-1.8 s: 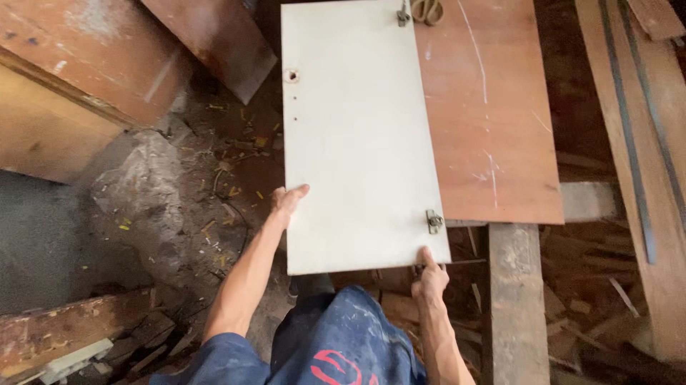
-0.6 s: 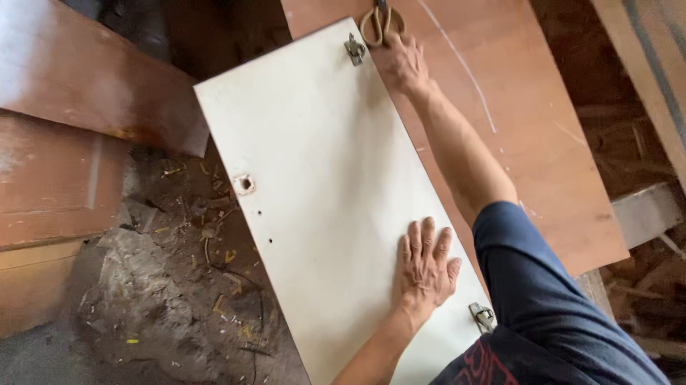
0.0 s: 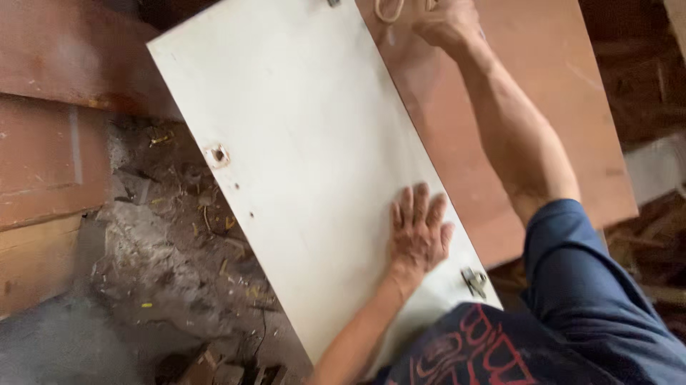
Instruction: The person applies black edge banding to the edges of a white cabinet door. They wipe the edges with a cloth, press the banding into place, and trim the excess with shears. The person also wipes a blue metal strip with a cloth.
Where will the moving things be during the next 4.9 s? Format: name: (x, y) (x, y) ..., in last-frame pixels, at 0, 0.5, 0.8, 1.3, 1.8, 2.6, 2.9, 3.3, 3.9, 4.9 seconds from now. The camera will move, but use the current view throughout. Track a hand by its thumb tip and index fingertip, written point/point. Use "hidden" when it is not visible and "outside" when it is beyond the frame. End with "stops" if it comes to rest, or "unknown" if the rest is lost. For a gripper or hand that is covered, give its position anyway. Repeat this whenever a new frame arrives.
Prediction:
white cabinet door with hinges: (316, 182) (374, 271) (386, 305) (422, 301) (450, 299) (446, 298) (449, 295) (451, 293) (455, 293) (455, 287)
metal shears with tan handles: (399, 9) (512, 239) outside (493, 323) (481, 299) (476, 296) (474, 295) (491, 304) stops
left hand: (449, 225)/(440, 194) (479, 306)/(462, 263) (482, 313)/(457, 272) (491, 309)/(469, 286) (496, 311)/(475, 288) (501, 316)/(472, 287) (501, 316)/(473, 288) (503, 317)/(476, 289) (507, 321)/(475, 290) (498, 314)/(472, 289)

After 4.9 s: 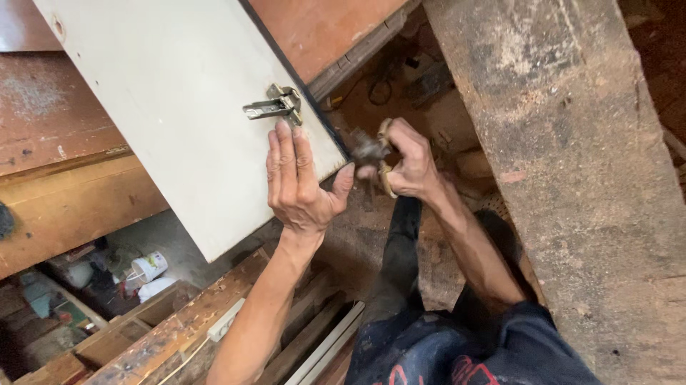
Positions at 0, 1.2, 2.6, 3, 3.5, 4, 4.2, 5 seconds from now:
white cabinet door with hinges: (193, 107) (197, 141) (39, 68) outside outside outside outside outside
metal shears with tan handles: (375, 155) outside outside hidden hidden hidden hidden hidden
left hand: (350, 164)/(298, 127) (243, 190)/(228, 177) (63, 265)/(98, 258) unknown
right hand: (357, 174)/(384, 149) (310, 124)/(320, 97) (338, 107)/(352, 94) (361, 73)/(366, 72) (403, 98)/(410, 103) (183, 170)/(199, 155) (110, 172)/(127, 154) outside

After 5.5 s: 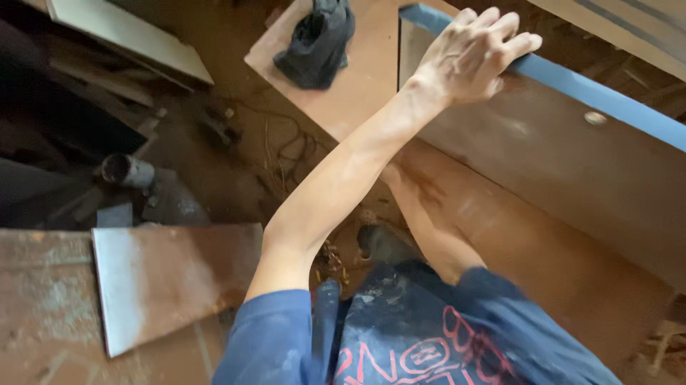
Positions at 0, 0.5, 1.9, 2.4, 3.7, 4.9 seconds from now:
white cabinet door with hinges: (557, 155) (518, 89) (555, 127) (568, 126) (545, 111) (540, 88)
black cloth: (316, 45) (316, 45) (555, 200) (608, 222) (480, 152) (402, 114)
left hand: (515, 75)/(535, 38) (494, 48)/(526, 12) (523, 67)/(509, 37) (535, 73)/(510, 35) (499, 63)/(519, 43) outside/(447, 12)
right hand: (360, 141)/(363, 140) (340, 75)/(345, 77) (678, 122)/(671, 122) outside (626, 74)/(615, 81) (503, 29)/(505, 27)

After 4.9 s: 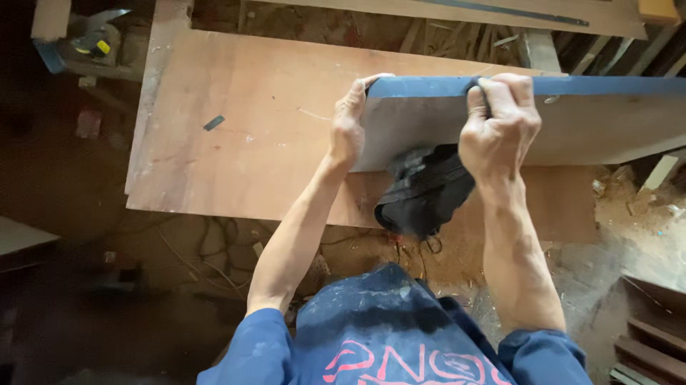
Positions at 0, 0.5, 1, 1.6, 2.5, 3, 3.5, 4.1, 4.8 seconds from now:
white cabinet door with hinges: (536, 120) (542, 120) (563, 131) (565, 128) (605, 127) (614, 124) (510, 118) (520, 130) (508, 122)
black cloth: (423, 192) (391, 183) (452, 195) (648, 187) (642, 175) outside (585, 189) (445, 195) (394, 192)
left hand: (355, 83)/(389, 79) (384, 96)/(391, 89) (415, 98)/(410, 83) (649, 80)/(593, 72) (624, 91)/(598, 80) (644, 89)/(630, 74) (562, 85)/(564, 57) (445, 73)/(416, 79) (394, 73)/(402, 87)
right hand: (473, 84)/(474, 81) (428, 93)/(433, 87) (480, 102)/(483, 98) outside outside outside/(683, 82) unknown

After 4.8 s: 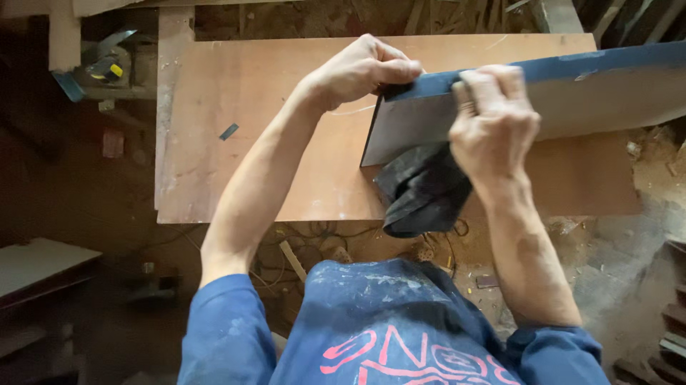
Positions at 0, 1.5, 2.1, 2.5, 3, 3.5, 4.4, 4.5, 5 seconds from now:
white cabinet door with hinges: (541, 105) (566, 104) (583, 94) (565, 89) (544, 86) (549, 85) (530, 84) stops
black cloth: (421, 190) (442, 196) (464, 169) (445, 177) (397, 170) (410, 176) (378, 181) (383, 178) (385, 181)
left hand: (411, 67)/(420, 79) (401, 110)/(399, 84) (396, 105)/(390, 77) (399, 103)/(398, 75) (404, 103)/(397, 65) (400, 103)/(393, 62) (389, 101)/(379, 76) (391, 103)/(379, 77) (395, 102)/(381, 77)
right hand: (454, 80)/(459, 77) (458, 97)/(457, 91) (524, 81)/(520, 74) (478, 76)/(484, 69) (443, 68)/(445, 60) (446, 70)/(452, 62) (406, 85)/(408, 72) (406, 87)/(407, 74) (407, 92)/(409, 78)

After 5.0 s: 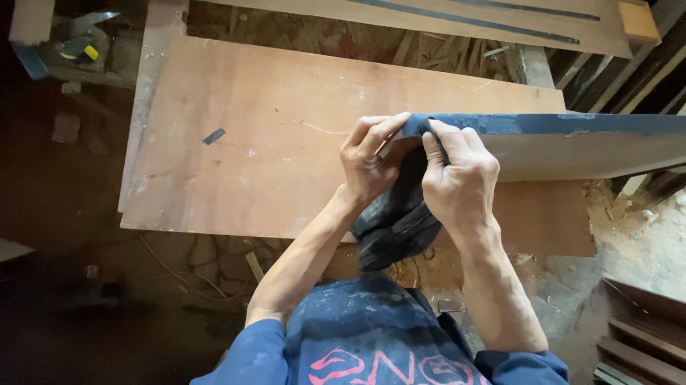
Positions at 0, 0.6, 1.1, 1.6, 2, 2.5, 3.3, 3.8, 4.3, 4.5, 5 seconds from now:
white cabinet door with hinges: (547, 148) (555, 149) (578, 145) (567, 150) (554, 140) (575, 146) (583, 153) (588, 149) (537, 153) (544, 151) (504, 131)
black cloth: (397, 217) (411, 210) (434, 215) (474, 219) (534, 206) (645, 204) (645, 176) outside (590, 211) (537, 218) (427, 183)
left hand: (409, 138)/(402, 114) (404, 141)/(402, 114) (411, 133)/(399, 113) (410, 135)/(407, 95) (481, 136)/(462, 100) (542, 124)/(522, 107) (583, 130)/(561, 110) (574, 131)/(597, 107) (538, 127)/(521, 103) (518, 125)/(484, 112) (473, 135)/(444, 112)
right hand: (428, 133)/(432, 121) (463, 120)/(465, 119) (485, 130)/(484, 128) (514, 136)/(515, 127) (597, 122)/(603, 115) outside outside (679, 107)/(675, 111) outside/(668, 169) (591, 173)/(575, 178) (397, 163)/(408, 165)

